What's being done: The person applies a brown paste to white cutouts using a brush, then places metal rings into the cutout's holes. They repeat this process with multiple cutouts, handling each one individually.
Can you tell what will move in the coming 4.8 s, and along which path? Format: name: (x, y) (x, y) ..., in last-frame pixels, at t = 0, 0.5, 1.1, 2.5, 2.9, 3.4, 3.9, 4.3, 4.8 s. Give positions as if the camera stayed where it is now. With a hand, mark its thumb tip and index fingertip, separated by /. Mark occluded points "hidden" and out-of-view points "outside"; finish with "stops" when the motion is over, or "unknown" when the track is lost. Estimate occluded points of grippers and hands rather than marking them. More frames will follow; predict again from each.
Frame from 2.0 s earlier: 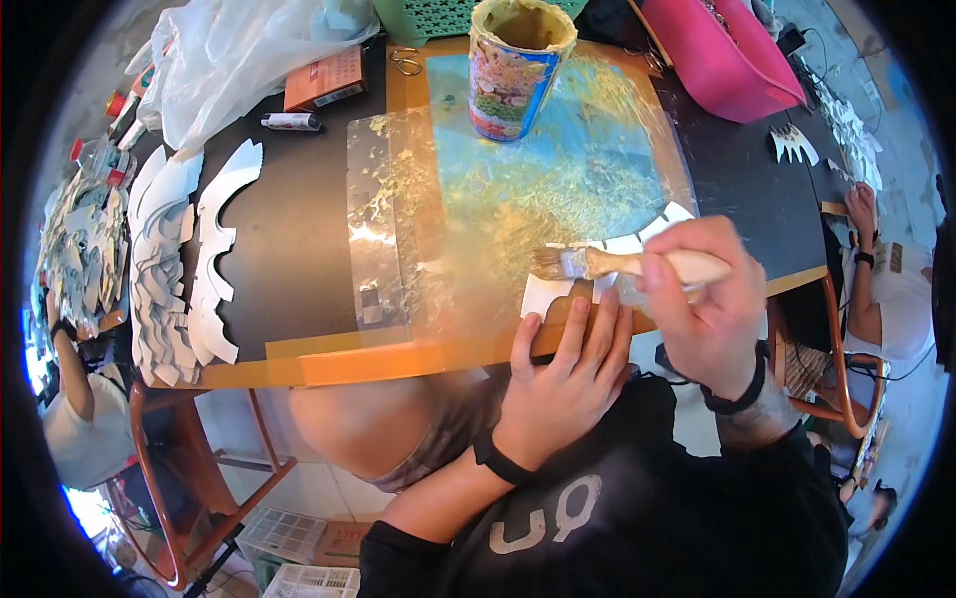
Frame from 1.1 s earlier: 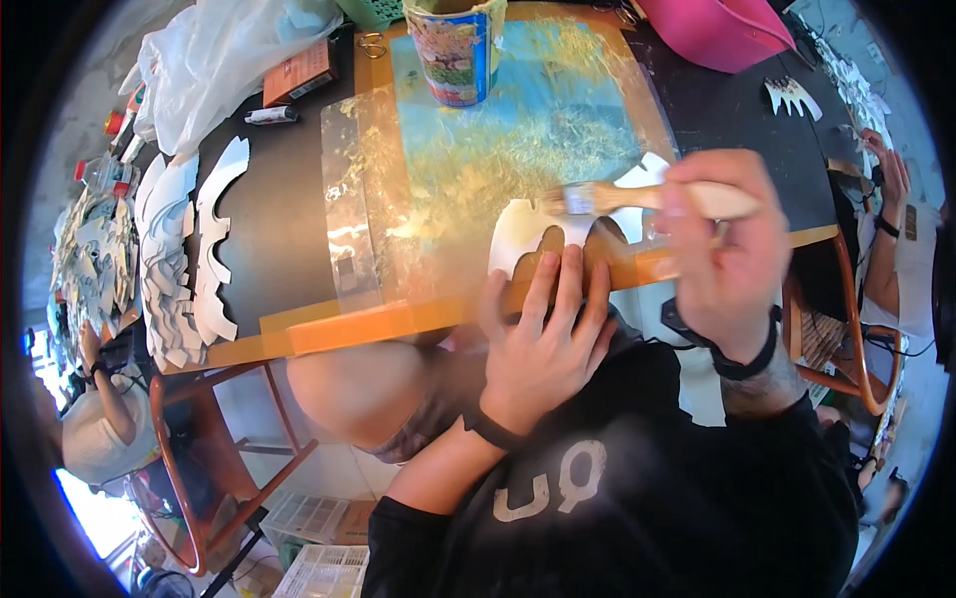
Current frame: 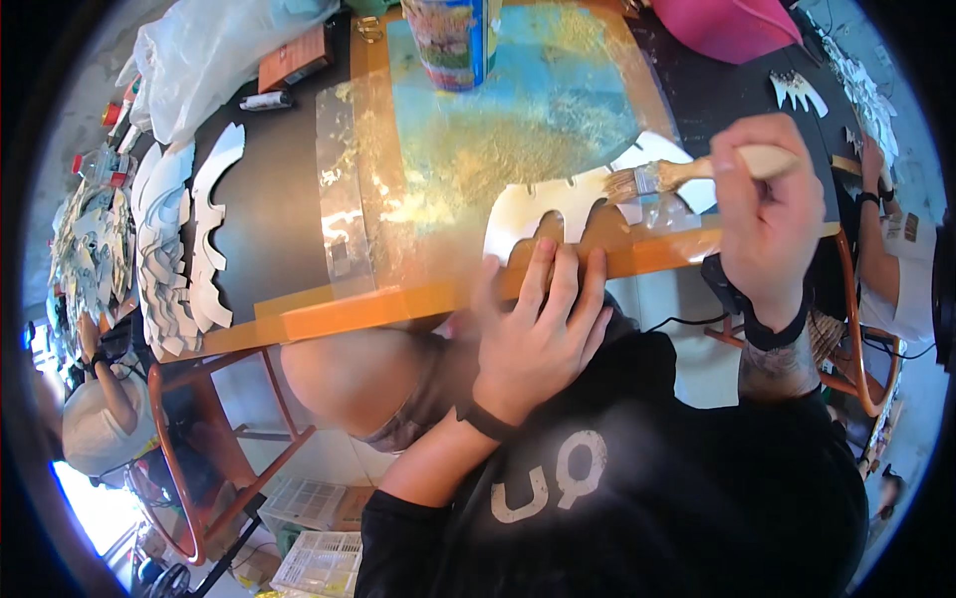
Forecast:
wooden-handled paste brush: (695, 170) (767, 148) (699, 158) hidden outside (724, 165) (723, 164) (709, 172) (716, 167)
white arched cutout: (586, 194) (599, 188) (598, 195) (604, 199) (600, 197) (597, 189) (597, 191) stops
left hand: (595, 311)/(595, 259) (596, 312)/(587, 259) (658, 303)/(636, 238) (633, 301)/(640, 240) (626, 297)/(639, 238) (625, 291)/(633, 237) (624, 290)/(632, 239) (623, 291)/(632, 244) (623, 297)/(628, 247)
right hand: (722, 154)/(721, 150) (808, 142)/(798, 127) (729, 142)/(727, 134) unknown

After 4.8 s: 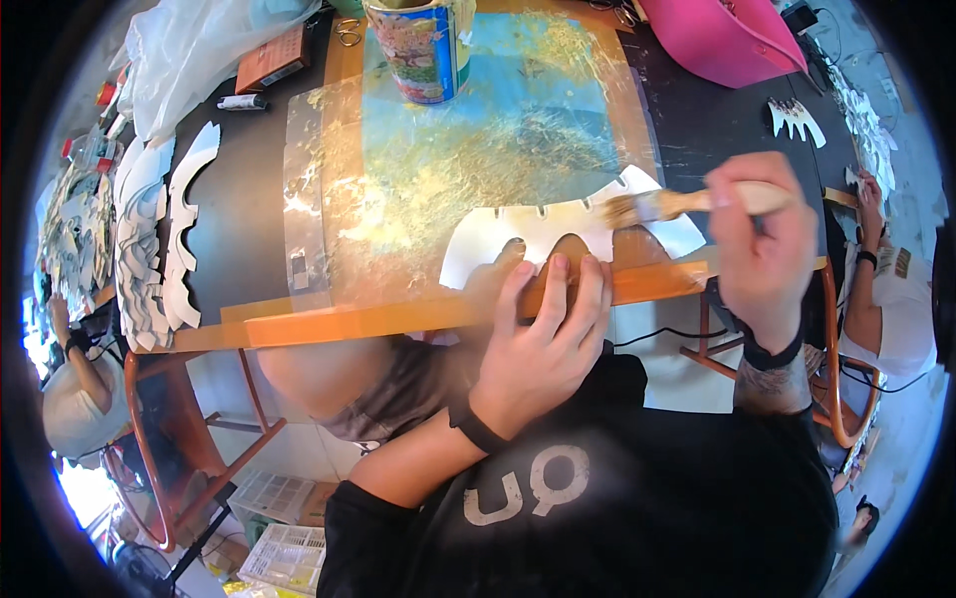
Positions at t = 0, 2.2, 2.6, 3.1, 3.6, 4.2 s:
wooden-handled paste brush: (693, 202) (885, 156) (760, 188) (714, 190) (749, 183) (759, 182)

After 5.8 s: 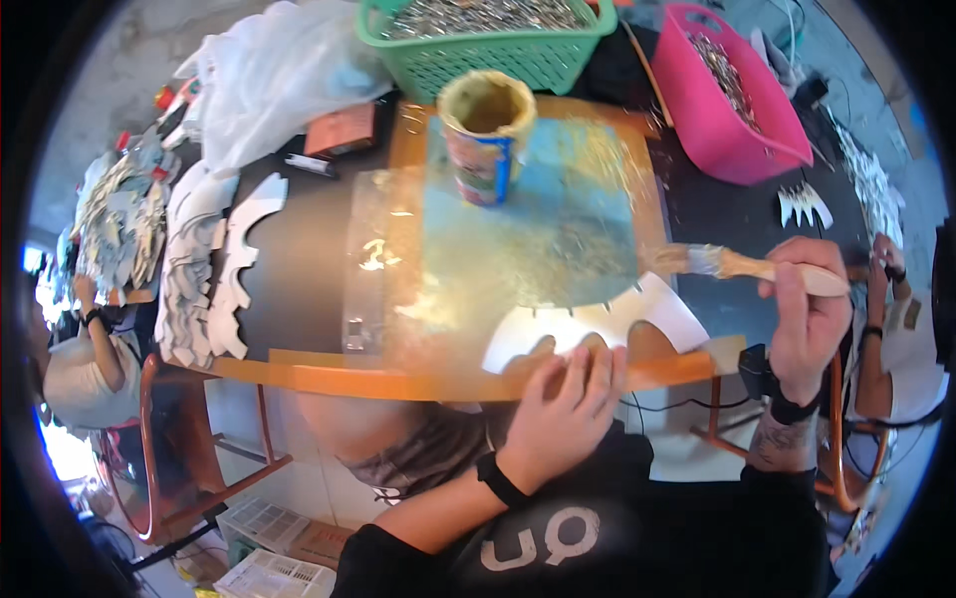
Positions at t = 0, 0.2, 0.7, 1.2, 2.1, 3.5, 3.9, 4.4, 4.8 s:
wooden-handled paste brush: (750, 268) (709, 77) (535, 11) (505, 56) (826, 199) (708, 267) (760, 240) (761, 251) (758, 258)
left hand: (601, 395)/(615, 355) (603, 396)/(617, 353) (609, 400)/(627, 351) (609, 398)/(626, 348) (602, 395)/(620, 350) (681, 387)/(677, 335) stops
right hand: (782, 267)/(780, 259) (771, 78)/(753, 66) outside (504, 37)/(507, 34) (857, 172)/(840, 160) (725, 256)/(724, 256) (777, 235)/(773, 240) (764, 248)/(762, 247) (764, 261)/(763, 255)

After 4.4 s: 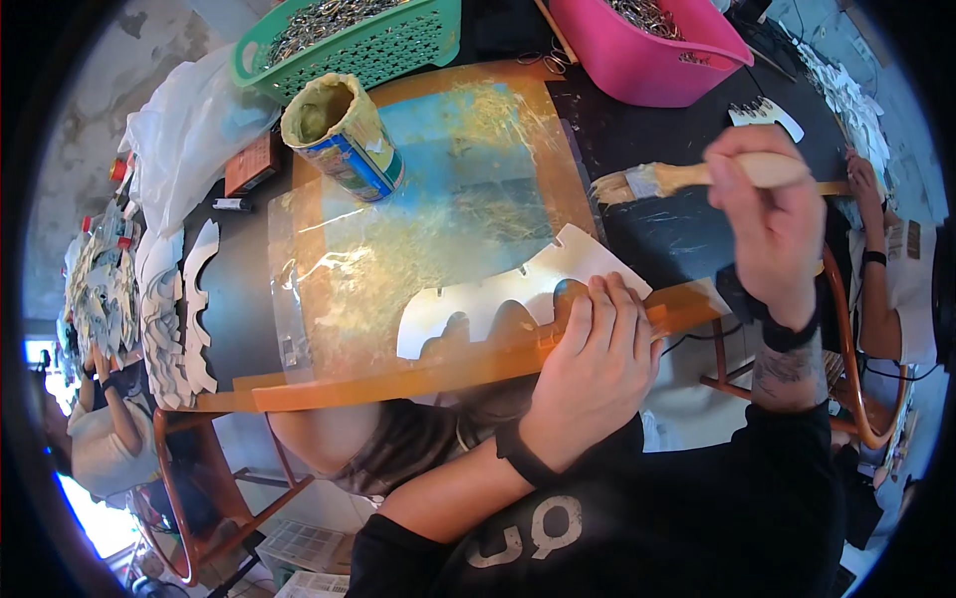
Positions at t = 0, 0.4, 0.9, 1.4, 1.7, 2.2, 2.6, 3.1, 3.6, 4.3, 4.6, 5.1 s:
wooden-handled paste brush: (696, 175) (695, 184) (691, 118) (297, 76) outside (317, 10) outside (311, 3) (500, 16) (782, 0) (518, 251) (450, 305)
white arched cutout: (518, 286) (520, 281) (520, 281) (521, 283) (521, 283) (521, 283) (521, 283) (513, 289) (474, 308) stops
left hand: (647, 341)/(624, 289) (644, 345)/(626, 291) (640, 346)/(626, 290) (602, 380)/(601, 327) (517, 404)/(498, 369) (467, 379)/(434, 337) (462, 380)/(435, 346) (436, 374)/(422, 339) (414, 415)/(402, 392) (505, 407)/(464, 349) (511, 403)/(472, 346) (516, 411)/(476, 355)
right hand: (699, 170)/(697, 170) (703, 186)/(701, 179) (729, 103)/(716, 100) (281, 81)/(314, 70) outside outside outside outside outside/(527, 3) unknown

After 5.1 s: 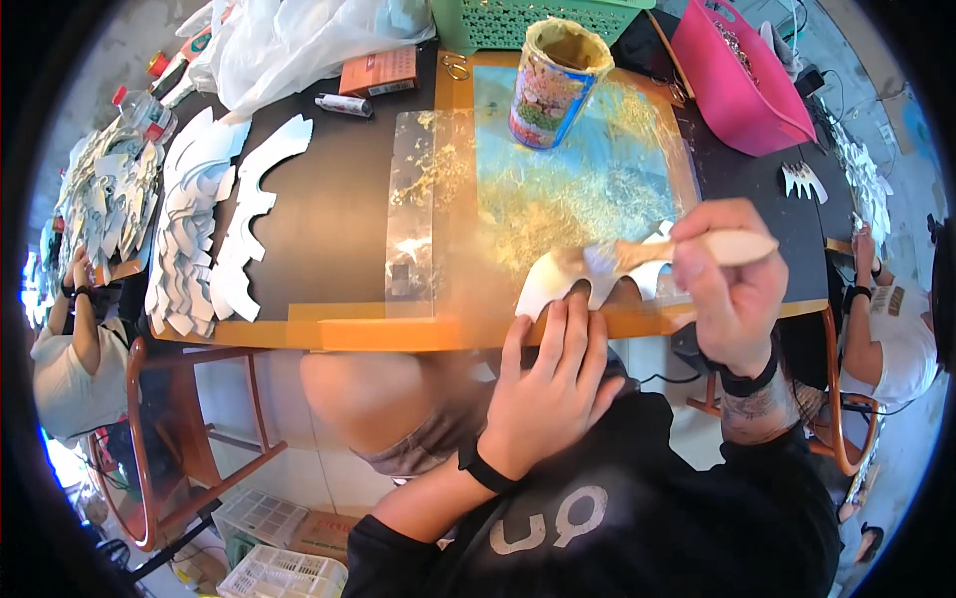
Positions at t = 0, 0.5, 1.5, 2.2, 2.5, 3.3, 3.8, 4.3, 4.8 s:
wooden-handled paste brush: (657, 253) (727, 224) (706, 260) (720, 241) (684, 253) (744, 260) (728, 279) (712, 277) (734, 271)
left hand: (612, 379)/(591, 320) (604, 375)/(590, 325) (638, 378)/(626, 327) (631, 368)/(626, 325) (626, 367)/(621, 327) (639, 374)/(636, 326) (636, 382)/(640, 326) (630, 383)/(636, 327) (623, 383)/(633, 328)
right hand: (676, 251)/(675, 237) (744, 240)/(735, 227) (721, 261)/(712, 252) (732, 237)/(731, 237) (696, 254)/(697, 256) (772, 263)/(762, 261) (738, 277)/(731, 273) (734, 275)/(732, 274) (747, 272)/(747, 273)

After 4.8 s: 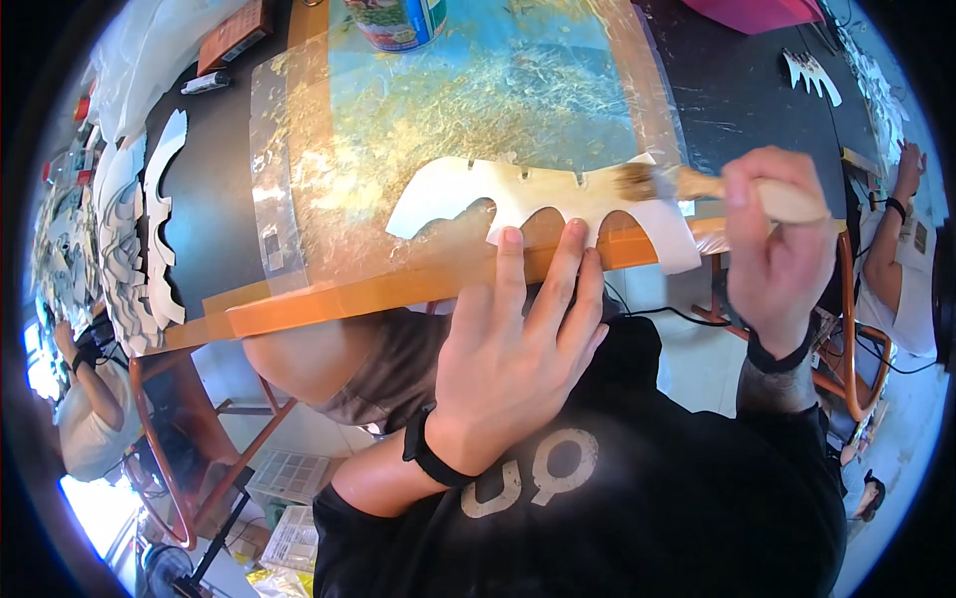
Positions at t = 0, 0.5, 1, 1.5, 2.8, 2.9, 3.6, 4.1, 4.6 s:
wooden-handled paste brush: (714, 187) (748, 173) hidden outside outside stops
white arched cutout: (551, 190) (552, 192) (534, 200) (559, 199) (603, 164) stops
small metal rings: hidden hidden hidden hidden hidden hidden outside (620, 31) (634, 25)
left hand: (579, 326)/(583, 258) (574, 328)/(580, 261) (593, 341)/(571, 278) (589, 324)/(594, 256) (415, 304)/(408, 290) (415, 299)/(409, 287) (410, 328)/(403, 316) (468, 339)/(468, 330) (536, 340)/(537, 326)
right hand: (742, 184)/(743, 186) (765, 179)/(769, 166) unknown

